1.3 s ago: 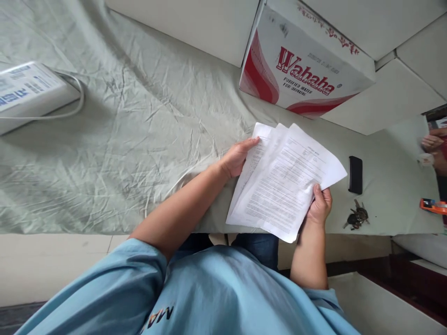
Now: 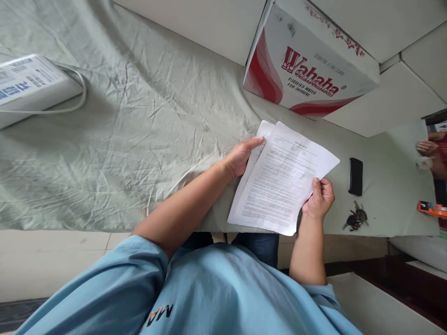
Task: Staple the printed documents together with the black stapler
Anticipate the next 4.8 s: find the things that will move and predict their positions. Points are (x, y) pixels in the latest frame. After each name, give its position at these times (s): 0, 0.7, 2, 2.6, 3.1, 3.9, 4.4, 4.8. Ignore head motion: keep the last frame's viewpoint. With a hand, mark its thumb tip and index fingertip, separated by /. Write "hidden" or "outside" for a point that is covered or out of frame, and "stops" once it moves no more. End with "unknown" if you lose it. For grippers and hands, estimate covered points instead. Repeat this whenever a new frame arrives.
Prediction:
stack of printed documents: (281, 179) (280, 179) (287, 162) (282, 185) (298, 181) (293, 205) (303, 196) (303, 198)
left hand: (266, 138)/(272, 144) (269, 141)/(272, 145) (259, 133)/(264, 130) unknown
right hand: (316, 178)/(315, 180) (315, 177)/(315, 179) (294, 200)/(305, 185) (300, 209)/(307, 202) (308, 212)/(310, 199) (298, 234)/(300, 226) (303, 223)/(305, 216) (304, 224)/(305, 216)

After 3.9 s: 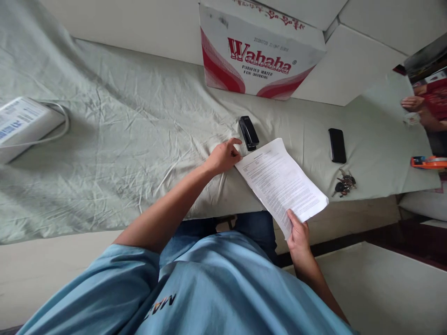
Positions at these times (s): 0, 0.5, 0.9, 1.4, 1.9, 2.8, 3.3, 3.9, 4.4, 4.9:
stack of printed documents: (281, 184) (288, 174) (288, 176) (282, 188) (266, 184) (269, 181) (268, 180) (264, 178) (272, 177) (265, 180)
left hand: (239, 159)/(243, 147) (236, 152)/(250, 135) (238, 155)/(257, 142) (253, 171)/(253, 176) (249, 180)/(251, 180) (234, 164)/(240, 165) (228, 159)/(243, 165) (233, 167)/(241, 166) (235, 168)/(238, 168) (236, 169)/(241, 169)
right hand: (288, 209)/(292, 203) (290, 198)/(294, 193) (290, 199)/(294, 192) (278, 218)/(281, 209) (313, 203)/(300, 191) (295, 177)/(296, 174) (290, 175)/(290, 172) (285, 173)/(285, 172) (306, 171)/(307, 175) (296, 171)/(299, 176)

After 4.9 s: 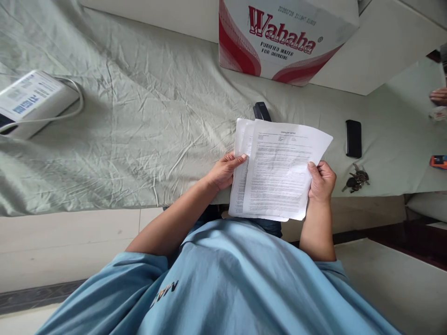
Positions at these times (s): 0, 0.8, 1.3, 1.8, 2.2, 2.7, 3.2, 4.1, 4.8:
stack of printed documents: (276, 169) (269, 169) (268, 169) (277, 169) (272, 168) (272, 166) (271, 166) (264, 163) (295, 150)
left hand: (248, 156)/(252, 157) (246, 155)/(250, 154) (248, 157)/(251, 157) (243, 148)/(249, 148) (242, 148)/(249, 151) (244, 152)/(249, 155) (243, 149)/(249, 151) (240, 148)/(245, 151) (240, 154)/(241, 140)
right hand: (309, 162)/(310, 168) (298, 163)/(299, 169) (297, 163)/(301, 159) (310, 164)/(312, 170) (302, 161)/(304, 168) (303, 155)/(303, 157) (306, 158)/(308, 161) (302, 182)/(297, 185) (306, 195)/(310, 186)

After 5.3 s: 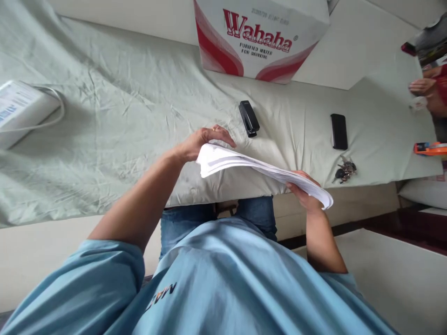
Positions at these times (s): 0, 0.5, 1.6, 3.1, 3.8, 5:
stack of printed documents: (264, 169) (279, 149) (290, 166) (291, 163) (258, 161) (266, 171)
black stapler: (249, 118) (249, 118) (249, 118) (251, 118) (248, 109) (248, 109)
left hand: (230, 155)/(234, 151) (241, 145)/(234, 149) (239, 139)/(243, 132) (241, 144)/(258, 129) (247, 163)/(248, 164) (223, 146)/(236, 152)

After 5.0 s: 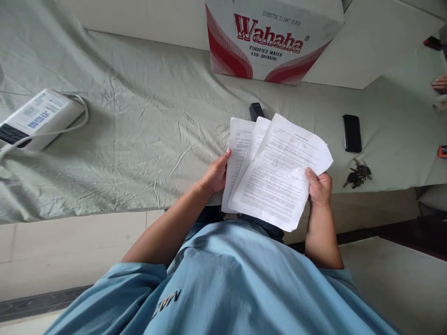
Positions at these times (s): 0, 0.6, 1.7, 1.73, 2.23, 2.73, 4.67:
stack of printed documents: (274, 173) (266, 169) (265, 170) (266, 170) (263, 170) (263, 170) (288, 168)
left hand: (231, 148)/(244, 153) (236, 158)/(243, 155) (235, 152)/(243, 157) (235, 152)/(243, 157) (238, 154)/(245, 160) (239, 155)/(244, 160) (260, 148)/(250, 149)
right hand: (306, 168)/(304, 165) (294, 163)/(291, 160) (293, 159)/(293, 161) (293, 159)/(292, 161) (289, 160)/(288, 160) (288, 159)/(289, 157) (298, 198)/(299, 187)

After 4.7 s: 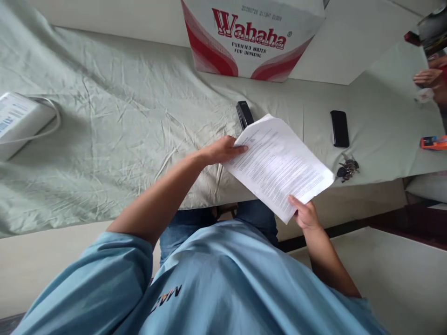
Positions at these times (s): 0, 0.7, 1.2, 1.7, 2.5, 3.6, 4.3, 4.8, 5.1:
stack of printed documents: (278, 166) (286, 166) (286, 163) (285, 165) (247, 165) (261, 170) (259, 166) (262, 169) (264, 166)
left hand: (248, 147)/(239, 148) (233, 133)/(240, 119) (232, 140)/(250, 121) (233, 141)/(253, 127) (234, 158)/(234, 155) (226, 152)/(233, 155) (225, 152)/(230, 155) (216, 144)/(230, 149) (213, 142)/(229, 148)

